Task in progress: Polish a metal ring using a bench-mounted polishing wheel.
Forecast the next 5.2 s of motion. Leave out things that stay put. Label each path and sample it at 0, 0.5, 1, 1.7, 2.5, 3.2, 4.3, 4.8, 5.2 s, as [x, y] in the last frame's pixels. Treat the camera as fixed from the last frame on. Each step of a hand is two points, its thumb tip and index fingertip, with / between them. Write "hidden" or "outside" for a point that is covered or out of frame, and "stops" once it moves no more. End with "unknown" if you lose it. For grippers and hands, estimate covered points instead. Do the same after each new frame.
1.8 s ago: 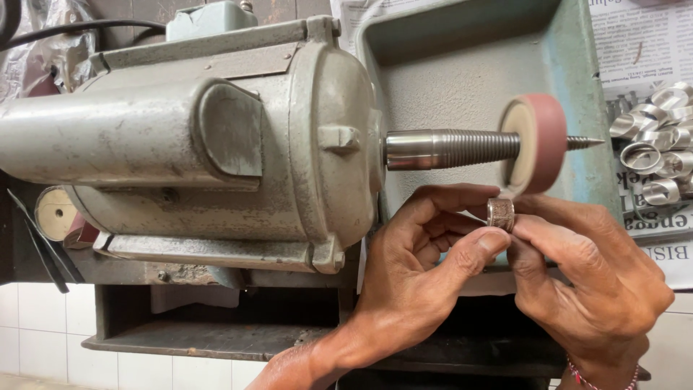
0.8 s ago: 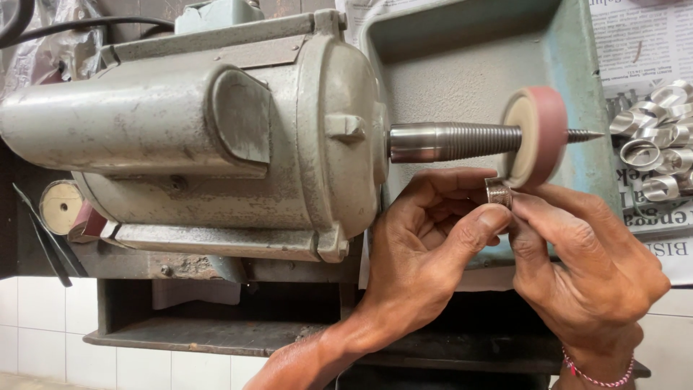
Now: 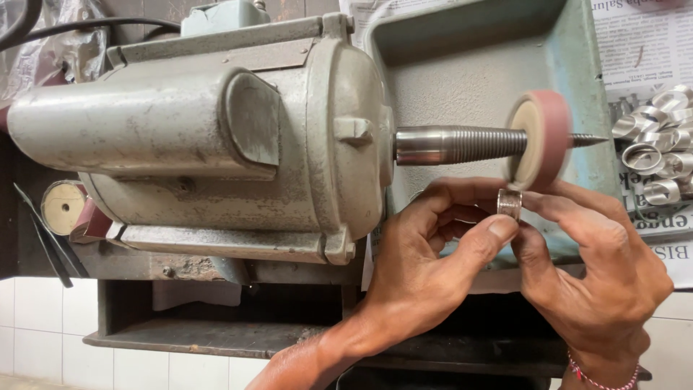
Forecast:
wide patterned silver ring: [509, 204] [483, 216] [504, 213] [502, 209] [500, 194] [497, 191] [496, 194] [499, 192] [496, 187]
left hand: [506, 222]/[506, 197] [481, 237]/[477, 205] [492, 224]/[493, 193] [497, 228]/[498, 200] [494, 212]/[493, 182] [493, 205]/[491, 181] [490, 214]/[488, 184] [494, 209]/[488, 189] [495, 205]/[489, 187]
right hand: [524, 219]/[543, 200] [489, 231]/[512, 209] [521, 218]/[535, 214] [521, 217]/[522, 216] [525, 204]/[517, 205] [523, 195]/[517, 201] stops

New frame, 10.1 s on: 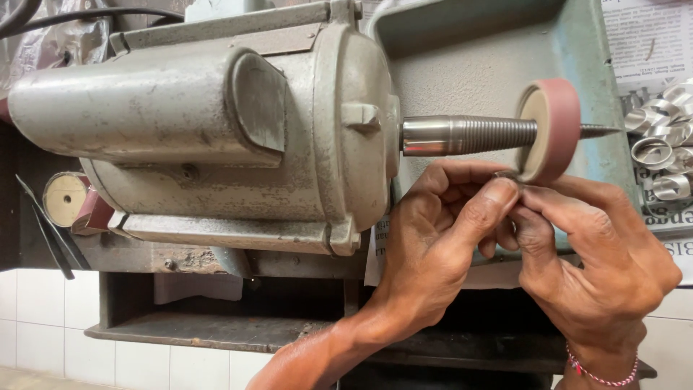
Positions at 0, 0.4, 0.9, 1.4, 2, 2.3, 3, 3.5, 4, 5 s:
wide patterned silver ring: [507, 174] [508, 172] [511, 189] [520, 204] [527, 196] [524, 199] [525, 192] [516, 185] stops
left hand: [504, 186]/[512, 178] [506, 184]/[508, 176] [508, 199]/[510, 187] [520, 230]/[516, 188] [525, 222]/[512, 182] [522, 221]/[524, 191] [508, 202]/[520, 185] [498, 194]/[512, 180] stops
right hand: [530, 201]/[526, 194] [530, 190]/[527, 195] [537, 215]/[530, 196] [543, 215]/[536, 214] [539, 198]/[538, 205] [539, 208]/[537, 207] [539, 207]/[550, 201] [534, 204]/[532, 203] [535, 201]/[532, 200] [534, 212]/[535, 201]

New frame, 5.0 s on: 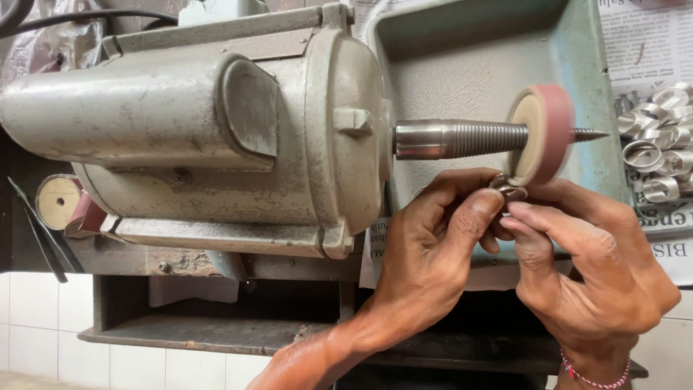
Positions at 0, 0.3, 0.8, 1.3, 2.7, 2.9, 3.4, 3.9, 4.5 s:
wide patterned silver ring: [507, 187] [508, 189] [503, 181] [500, 177] [511, 190] [505, 183] [503, 178] [517, 201] [515, 206]
left hand: [490, 198]/[500, 183] [489, 196]/[502, 182] [489, 183]/[502, 178] [487, 182]/[502, 175] [495, 201]/[504, 186] [487, 196]/[497, 176] [487, 189]/[498, 179] [497, 199]/[521, 189] [522, 235]/[527, 184]
right hand: [525, 215]/[525, 204] [518, 220]/[520, 207] [513, 218]/[515, 204] [513, 216]/[514, 203] [516, 227]/[522, 212] [514, 230]/[516, 211] [510, 227]/[515, 209] [540, 210]/[549, 197] [527, 211]/[543, 210]

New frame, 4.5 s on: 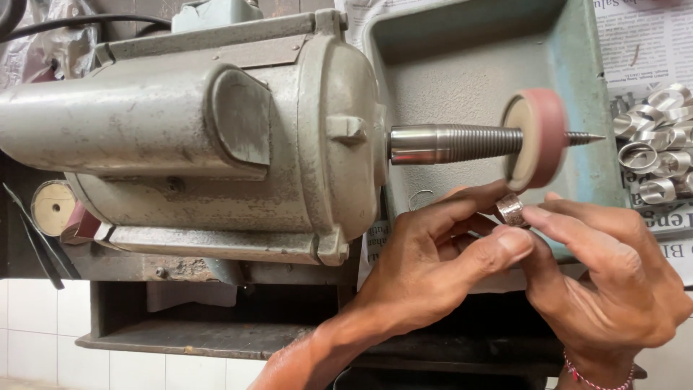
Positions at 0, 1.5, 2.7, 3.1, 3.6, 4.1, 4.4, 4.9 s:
wide patterned silver ring: [511, 210] [516, 210] [498, 186] [497, 183] [499, 194] [499, 188] [498, 185] [506, 206]
left hand: [518, 240]/[523, 188] [500, 226]/[508, 210] [483, 190]/[496, 183] [480, 185]/[494, 176] [479, 199]/[496, 189] [485, 192]/[497, 184] [482, 188]/[495, 181] [486, 213]/[505, 201]
right hand: [523, 215]/[539, 215] [543, 208]/[542, 203] [523, 198]/[525, 189] [522, 196]/[522, 187] [523, 203]/[526, 197] [520, 201]/[524, 191] [521, 199]/[522, 190] [527, 215]/[534, 201]

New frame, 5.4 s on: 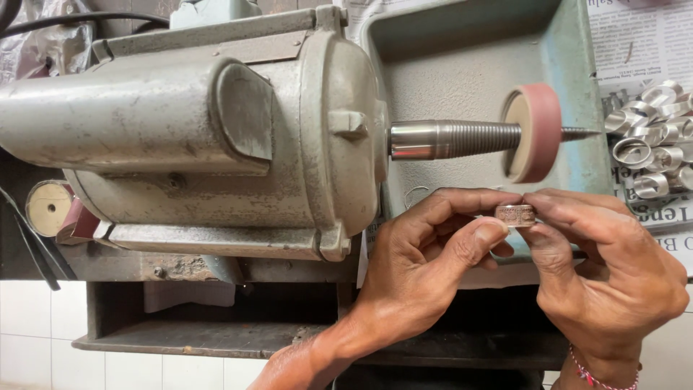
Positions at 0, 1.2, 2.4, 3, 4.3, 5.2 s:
wide patterned silver ring: [515, 214] [510, 200] [498, 182] [496, 183] outside outside
left hand: [497, 225]/[513, 203] [496, 210]/[503, 196] [488, 186]/[494, 173] [488, 183]/[497, 171] [522, 252]/[539, 240] [534, 251]/[550, 240]
right hand: [537, 215]/[552, 207] [531, 199]/[536, 190] [520, 194]/[524, 183] [520, 193]/[521, 184] outside outside

